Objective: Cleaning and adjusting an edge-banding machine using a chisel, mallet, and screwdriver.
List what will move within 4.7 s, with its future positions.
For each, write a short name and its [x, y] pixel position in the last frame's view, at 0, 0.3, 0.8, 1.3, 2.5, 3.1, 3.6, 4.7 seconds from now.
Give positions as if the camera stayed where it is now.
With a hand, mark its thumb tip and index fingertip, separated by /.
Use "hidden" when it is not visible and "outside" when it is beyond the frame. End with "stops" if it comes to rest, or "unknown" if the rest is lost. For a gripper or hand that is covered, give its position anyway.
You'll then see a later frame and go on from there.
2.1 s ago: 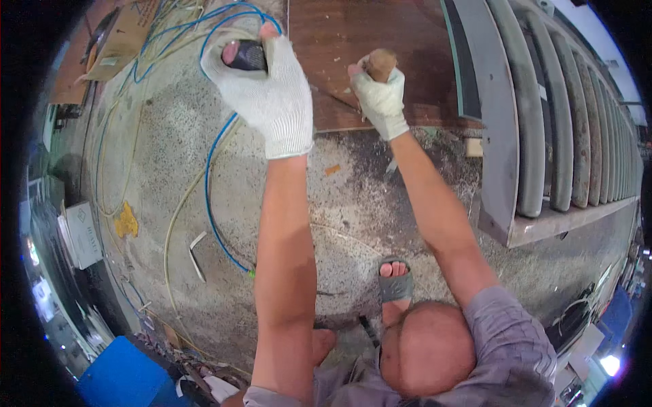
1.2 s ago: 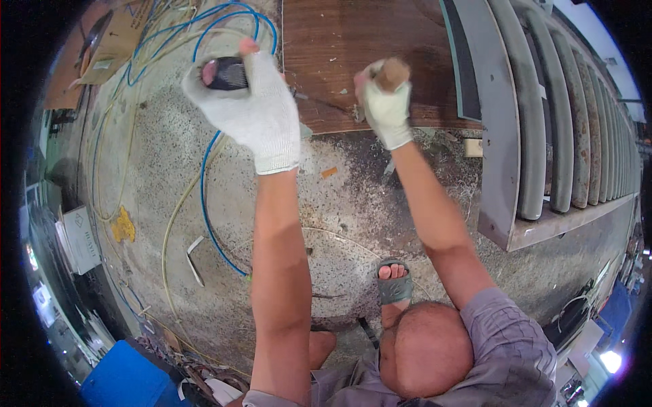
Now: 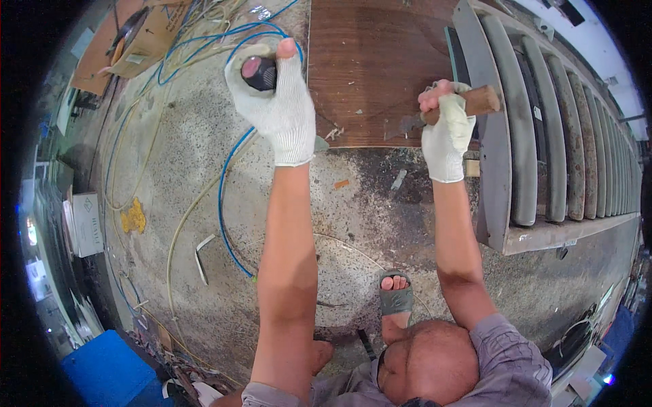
long screwdriver with black and red handle: [264, 75] [257, 67] [243, 73] [236, 82] [244, 186] [316, 209] [313, 214] [322, 236]
flat chisel scraper with wooden handle: [446, 111] [411, 99] [363, 91] [364, 96] [413, 125] [421, 134] [416, 160] [478, 297]
left hand: [290, 46]/[256, 56] [282, 36]/[257, 52] [263, 40]/[237, 58] [254, 46]/[224, 69] [225, 132]/[225, 138] [344, 161]/[333, 136] [352, 232]/[346, 171] [363, 247]/[356, 220]
right hand: [443, 88]/[442, 90] [396, 81]/[401, 79] [346, 83]/[352, 78] [339, 87]/[349, 85] [446, 99]/[441, 106] [491, 101]/[473, 117] [483, 102]/[464, 125] [547, 334]/[537, 327]

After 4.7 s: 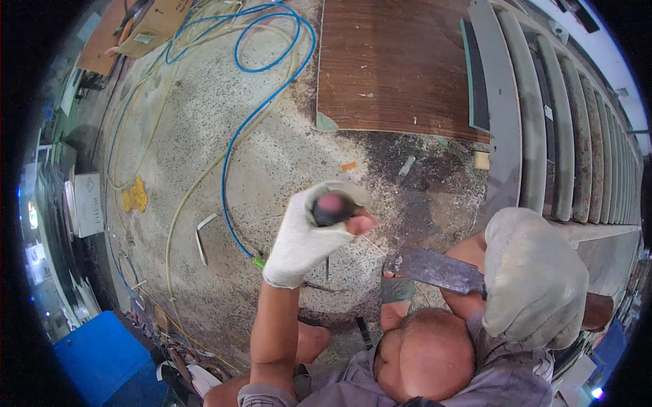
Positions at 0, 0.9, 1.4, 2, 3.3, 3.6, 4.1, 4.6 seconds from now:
long screwdriver with black and red handle: [329, 214] [261, 180] [246, 179] [291, 103] [282, 82] [272, 107] [279, 119] [284, 90]
flat chisel scraper with wooden handle: [487, 285] [420, 165] [420, 145] [427, 80] [371, 86] [419, 86] [407, 86] [412, 95]
left hand: [371, 227]/[364, 200] [149, 172]/[163, 178] [131, 194]/[143, 197] [253, 80]/[259, 81] [310, 56]/[302, 65] [236, 84]/[236, 90] [246, 104]/[236, 107] [303, 71]/[277, 68]
right hand: [554, 328]/[544, 320] [391, 188]/[384, 148] [389, 159]/[385, 143] [395, 64]/[399, 74] [353, 87]/[353, 88] [412, 66]/[411, 67] [388, 77]/[388, 77] [397, 85]/[401, 83]

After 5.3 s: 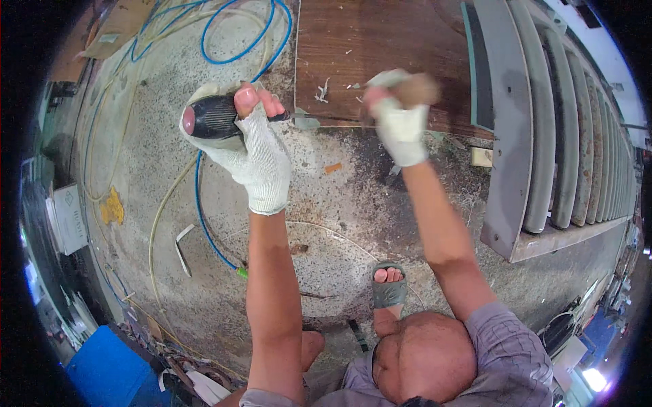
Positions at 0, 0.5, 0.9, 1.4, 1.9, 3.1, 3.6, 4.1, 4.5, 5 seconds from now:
long screwdriver with black and red handle: [232, 117] [229, 122] [246, 113] [244, 113] [246, 119] [259, 142] [252, 159] [275, 199] [194, 212] [282, 204]
flat chisel scraper with wooden handle: [397, 99] [449, 102] [413, 97] [398, 99] [396, 97] [397, 99] [400, 114] [361, 137] [428, 118] [444, 167]
left hand: [252, 86]/[212, 89] [186, 101]/[182, 107] [272, 89]/[231, 83] [271, 83]/[225, 85] [275, 92]/[227, 91] [231, 133]/[203, 134] [210, 168]/[207, 167] [296, 190]/[256, 183] [159, 239]/[152, 232] [322, 204]/[283, 169]
right hand: [375, 87]/[385, 86] [457, 85]/[455, 88] [396, 79]/[407, 87] [374, 93]/[380, 92] [372, 87]/[377, 86] [376, 91]/[380, 93] [382, 103]/[385, 108] [337, 131]/[345, 128] [447, 98]/[440, 101] [512, 145]/[496, 162]

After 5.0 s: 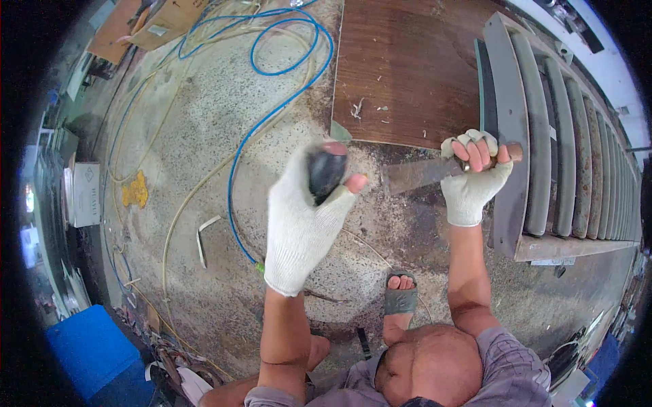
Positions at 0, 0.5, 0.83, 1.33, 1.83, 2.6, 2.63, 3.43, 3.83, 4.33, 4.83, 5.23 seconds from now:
long screwdriver with black and red handle: [325, 178] [330, 212] [303, 216] [296, 222] [270, 234] [255, 254] [256, 254] [248, 269] [222, 273] [307, 190] [458, 162] [450, 169]
flat chisel scraper with wooden handle: [453, 167] [435, 183] [423, 181] [434, 200] [467, 195] [462, 195] [463, 195] [468, 195] [469, 193] [474, 215] [513, 259] [498, 258]
left hand: [358, 180]/[329, 151] [362, 206]/[350, 199] [343, 212]/[322, 187] [313, 223]/[303, 185] [272, 271]/[280, 210] [259, 305]/[282, 267] [260, 306]/[282, 267] [253, 315]/[267, 283] [238, 331]/[239, 281] [296, 289]/[377, 159] [465, 258]/[506, 150] [457, 261]/[500, 159]
right hand: [507, 147]/[495, 162] [492, 157]/[476, 175] [481, 166]/[459, 149] [469, 215]/[476, 175] [495, 210]/[502, 179] [489, 209]/[498, 177] [489, 208]/[498, 177] [496, 209]/[503, 180] [497, 207]/[502, 180] [450, 237]/[449, 197] [445, 294]/[466, 229] [435, 289]/[451, 241]

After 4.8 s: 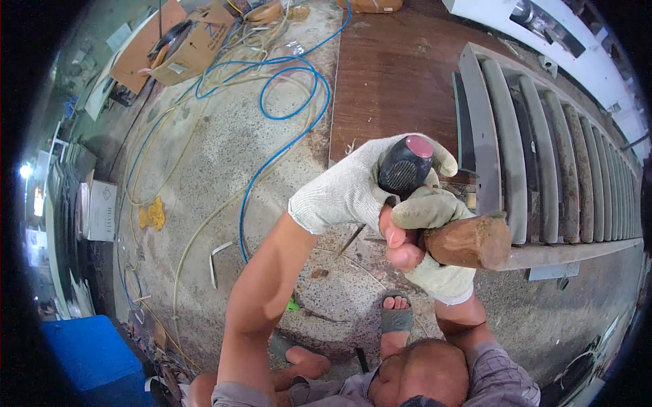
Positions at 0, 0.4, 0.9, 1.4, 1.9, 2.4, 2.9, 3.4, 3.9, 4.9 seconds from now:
long screwdriver with black and red handle: [397, 181] [393, 187] [395, 191] [394, 195] [396, 197] [394, 194] [393, 201] [389, 206] [380, 205] [313, 208]
flat chisel scraper with wooden handle: [436, 242] [431, 246] [430, 252] [430, 262] [434, 263] [435, 255] [434, 258] [434, 259] [423, 256] [422, 180]
left hand: [408, 249]/[443, 168] [401, 252]/[439, 176] [402, 258]/[440, 181] [404, 262]/[441, 187] [406, 264]/[443, 188] [410, 261]/[438, 186] [411, 265]/[435, 191] [404, 271]/[433, 195] [398, 264]/[422, 195] [305, 249]/[363, 178]
right hand: [383, 268]/[392, 221] [378, 268]/[393, 236] [376, 277]/[395, 241] [373, 283]/[391, 256] [374, 294]/[396, 257] [387, 273]/[394, 236] [389, 274]/[398, 238] [392, 278]/[398, 241] [388, 277]/[389, 235] [448, 150]/[434, 157]

